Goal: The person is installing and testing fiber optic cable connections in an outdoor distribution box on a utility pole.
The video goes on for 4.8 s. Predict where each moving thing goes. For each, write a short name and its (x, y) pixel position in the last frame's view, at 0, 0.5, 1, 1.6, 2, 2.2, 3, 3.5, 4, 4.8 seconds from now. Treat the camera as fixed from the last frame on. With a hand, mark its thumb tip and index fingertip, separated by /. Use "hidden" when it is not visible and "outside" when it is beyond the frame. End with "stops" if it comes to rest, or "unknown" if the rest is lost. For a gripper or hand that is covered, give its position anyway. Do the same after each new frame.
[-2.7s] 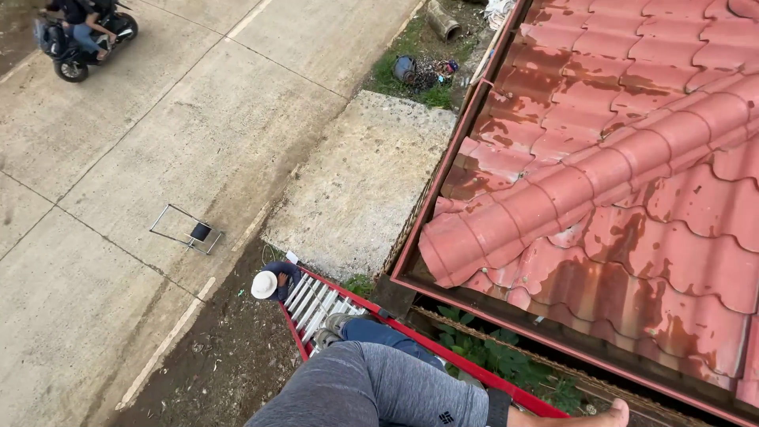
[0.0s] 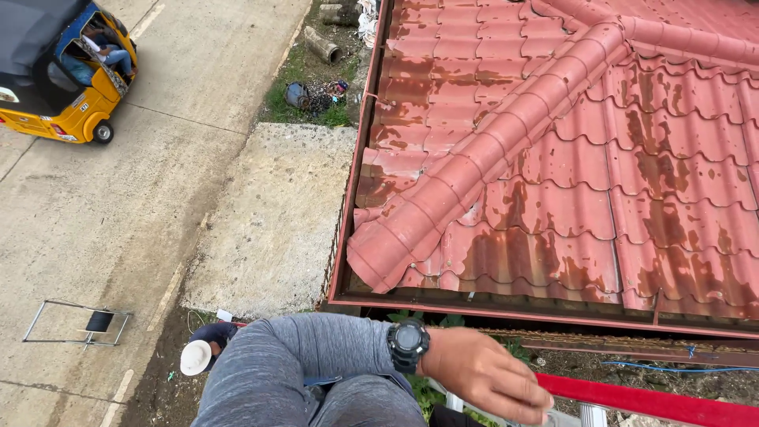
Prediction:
left hand: (513, 384)/(536, 387) (346, 185)/(335, 153) (316, 343)/(299, 346) (454, 405)/(465, 401) outside outside outside outside outside outside

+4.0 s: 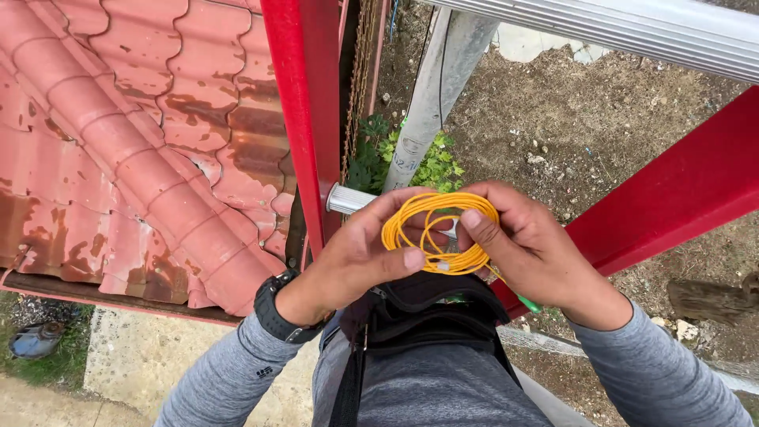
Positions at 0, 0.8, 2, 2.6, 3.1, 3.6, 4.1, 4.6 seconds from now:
coiled yellow fiber patch cord with green connectors: (440, 232) (450, 145) (501, 102) (510, 63) (559, 74) (601, 60) (606, 52) (606, 55)
left hand: (435, 270)/(444, 217) (456, 135)/(450, 116) (496, 61)/(519, 64) (456, 37)/(490, 6) (483, 48)/(488, 24) (550, 80)/(540, 51) (497, 33)/(533, 31) (506, 49)/(532, 44)
right hand: (469, 216)/(454, 210) outside (566, 69)/outside outside outside outside outside outside

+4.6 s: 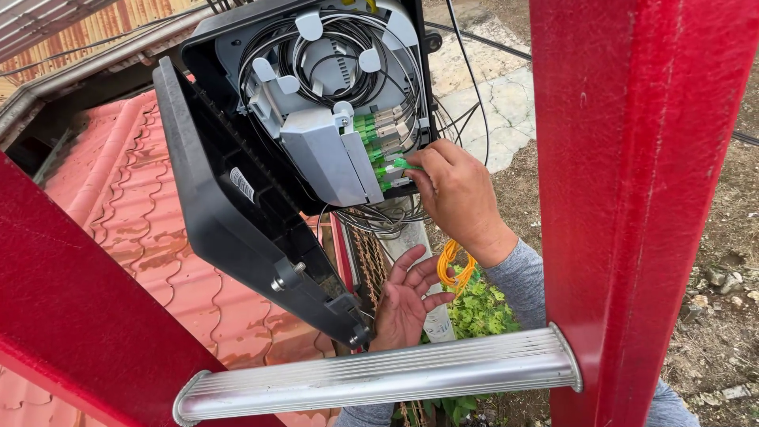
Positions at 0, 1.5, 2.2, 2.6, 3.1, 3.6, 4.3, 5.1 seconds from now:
coiled yellow fiber patch cord with green connectors: (455, 266) (484, 167) (457, 197) (457, 197) (455, 197) (474, 154) (469, 213) (452, 224)
left hand: (386, 285)/(421, 248) (394, 299)/(423, 262) (401, 304)/(428, 272) (398, 303)/(423, 274) (397, 304)/(425, 273) (400, 303)/(426, 274) (404, 301)/(428, 272) (406, 299)/(431, 272)
right hand: (409, 173)/(411, 161) (388, 161)/(380, 150) (388, 161)/(382, 151) (399, 156)/(394, 144) (393, 158)/(388, 146) (389, 154)/(384, 147) (431, 174)/(430, 165) (429, 161)/(418, 150)

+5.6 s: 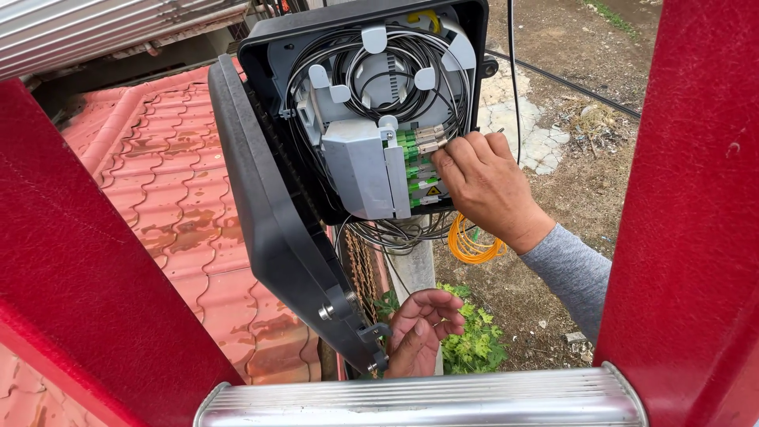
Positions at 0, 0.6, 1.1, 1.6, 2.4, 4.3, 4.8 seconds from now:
coiled yellow fiber patch cord with green connectors: (474, 237) (451, 238) (465, 243) (449, 235) (457, 244) hidden hidden
black distribution box lid with white lettering: (285, 228) (284, 228) (284, 228) (292, 202) outside stops
left hand: (422, 322)/(444, 296) (424, 326)/(447, 301) (440, 307)/(443, 295) (435, 299)/(434, 290) outside outside outside
right hand: (445, 173)/(436, 156) (428, 170)/(426, 162) (427, 167)/(425, 162) (439, 183)/(446, 172) (492, 298)/(485, 303) unknown

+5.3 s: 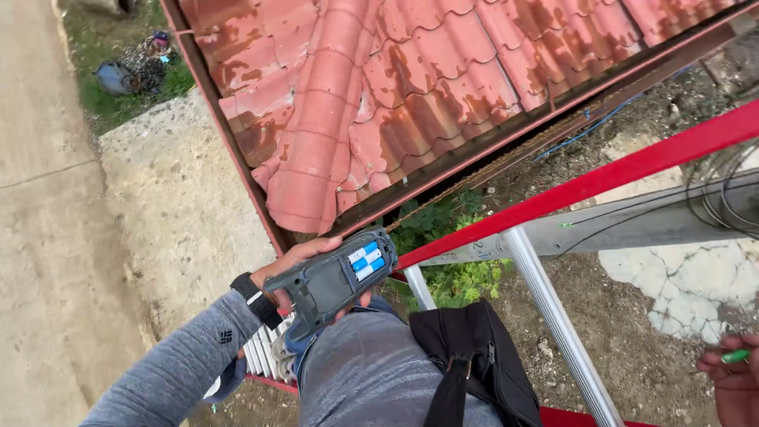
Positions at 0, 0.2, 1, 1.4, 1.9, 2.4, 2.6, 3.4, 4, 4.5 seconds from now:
coiled yellow fiber patch cord with green connectors: (735, 356) outside outside outside outside outside outside outside stops
gray-blue optical power meter: (336, 279) (442, 302) (686, 330) (677, 351) (681, 347) (697, 358) (682, 353) (623, 351) (637, 356) (645, 358)
left hand: (338, 241)/(373, 277) (458, 261)/(495, 295) (681, 291)/(656, 311) (670, 352)/(715, 316) (675, 331)/(702, 329) (688, 334)/(715, 339) (671, 331)/(711, 328) (603, 339)/(645, 314) (612, 343)/(654, 315) (616, 344)/(660, 319)
right hand: (758, 352)/(742, 349) (739, 360)/(756, 336) (714, 365)/(740, 340) (742, 363)/(730, 344) (755, 388)/outside outside outside (732, 421)/(725, 403) outside/(743, 407) outside/(742, 407)

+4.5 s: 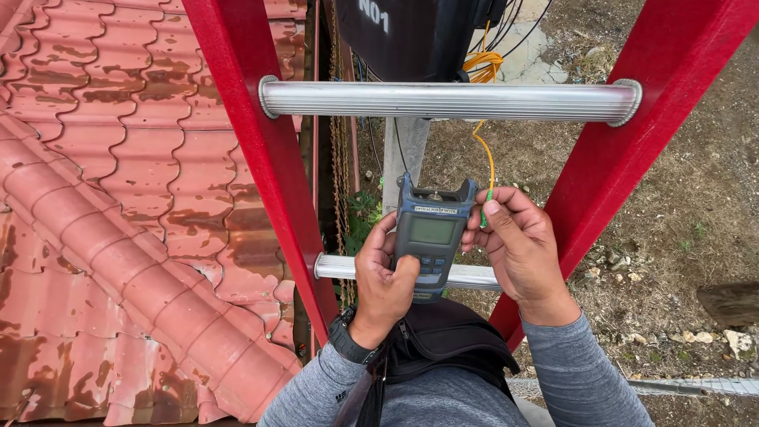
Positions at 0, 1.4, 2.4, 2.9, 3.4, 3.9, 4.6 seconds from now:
gray-blue optical power meter: (429, 241) (433, 239) (454, 203) (468, 185) (472, 183) (464, 190) (465, 186)
left hand: (409, 257)/(405, 213) (439, 263)/(411, 207) (412, 268)/(392, 226) (348, 377)/(347, 370) (356, 392)/(344, 388) (336, 405)/(326, 411) (335, 415)/(344, 408)
right hand: (494, 203)/(479, 201) (458, 182)/(454, 175) (463, 226)/(446, 201) (474, 207)/(457, 186) (478, 206)/(460, 185) (470, 214)/(454, 193) (470, 213)/(453, 193)

